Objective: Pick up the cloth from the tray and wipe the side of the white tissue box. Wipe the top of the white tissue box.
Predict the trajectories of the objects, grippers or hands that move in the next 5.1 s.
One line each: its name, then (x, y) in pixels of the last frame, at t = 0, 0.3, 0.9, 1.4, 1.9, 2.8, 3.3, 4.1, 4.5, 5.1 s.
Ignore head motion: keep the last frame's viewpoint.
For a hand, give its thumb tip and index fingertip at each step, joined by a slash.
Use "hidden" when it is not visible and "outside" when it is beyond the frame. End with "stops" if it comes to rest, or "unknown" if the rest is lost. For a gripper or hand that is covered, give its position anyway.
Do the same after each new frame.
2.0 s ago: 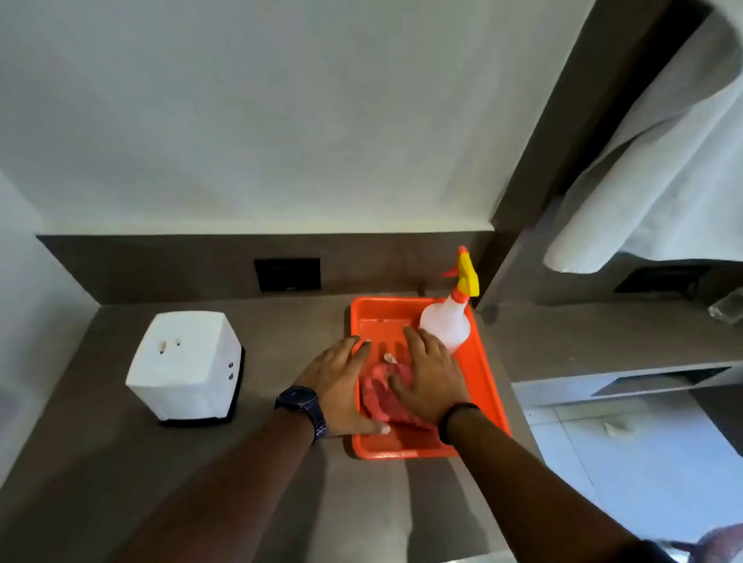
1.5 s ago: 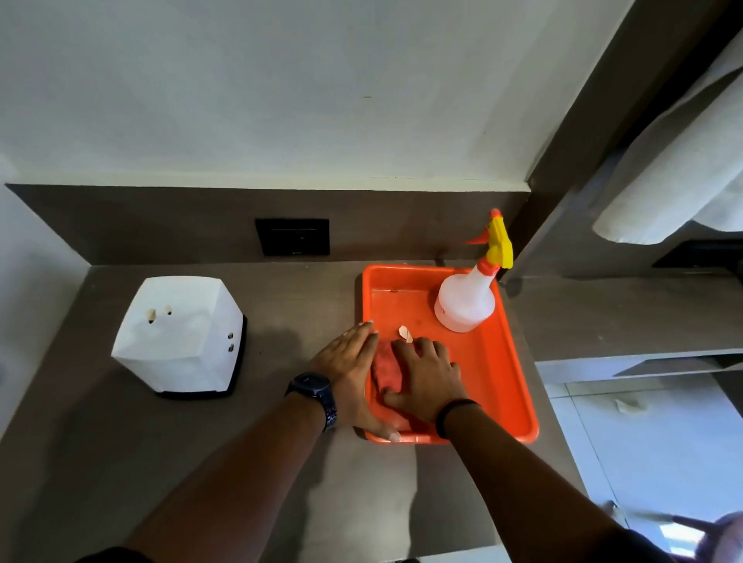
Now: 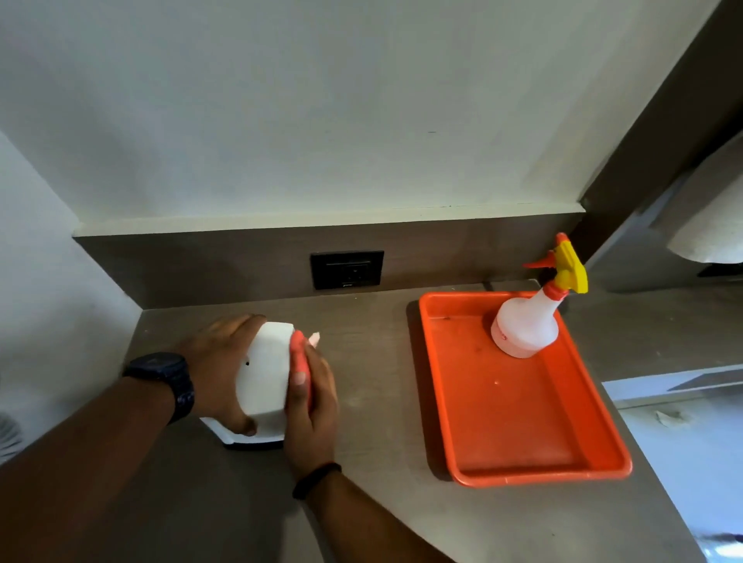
red cloth: (298, 353) (299, 332) (298, 340) (295, 335) (293, 331) (254, 342) (264, 341) (262, 344) (260, 338) (381, 346)
white tissue box: (258, 383) (262, 381) (257, 382) (257, 386) (256, 387) (250, 403) (259, 402) (262, 406) (260, 399) (286, 389)
left hand: (256, 432)/(267, 322) (259, 434)/(266, 320) (258, 439)/(264, 326) (259, 440)/(258, 321) (259, 438)/(255, 318) (271, 432)/(186, 307) (279, 432)/(198, 306) (284, 427)/(202, 310) (286, 421)/(210, 314) (342, 356)/(230, 309)
right hand: (293, 368)/(302, 336) (304, 331)/(293, 313) (290, 346)/(296, 313) (292, 333)/(287, 313) (286, 331)/(281, 315) (225, 364)/(230, 330) (241, 363)/(245, 322) (242, 375)/(239, 345) (248, 358)/(240, 334) (393, 315)/(389, 307)

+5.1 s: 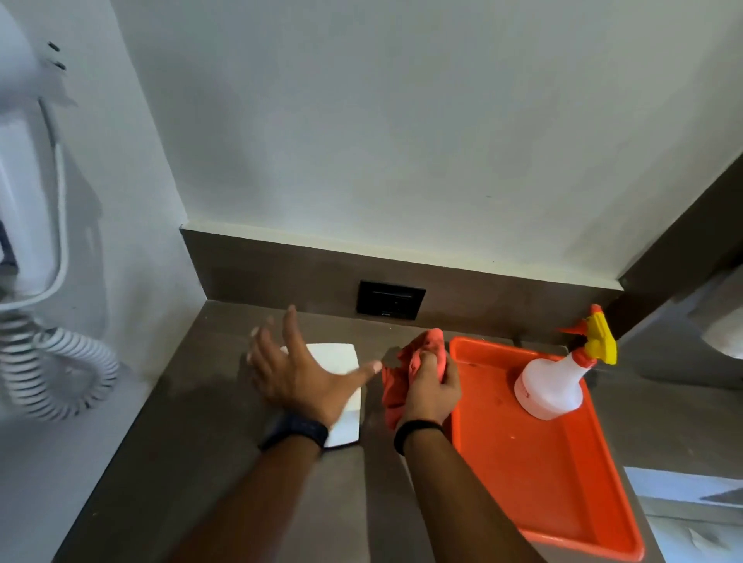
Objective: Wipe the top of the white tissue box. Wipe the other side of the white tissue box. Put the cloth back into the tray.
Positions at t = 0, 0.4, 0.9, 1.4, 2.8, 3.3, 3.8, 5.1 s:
red cloth: (412, 371) (420, 377) (351, 353) (344, 351) (342, 371) (346, 358) (347, 353) (491, 434)
white tissue box: (325, 389) (324, 391) (305, 386) (306, 383) (305, 385) (303, 385) (303, 386) (297, 384)
left hand: (378, 371)/(294, 310) (351, 390)/(318, 331) (298, 427)/(321, 326) (301, 427)/(324, 332) (303, 427)/(325, 329) (305, 427)/(318, 328) (305, 426)/(318, 332) (491, 494)/(472, 386)
right hand: (427, 346)/(425, 338) (429, 358)/(431, 346) (341, 354)/(354, 328) (344, 354)/(353, 330) (333, 373)/(344, 357) (343, 356)/(341, 344) (350, 349)/(342, 346) (470, 439)/(475, 407)

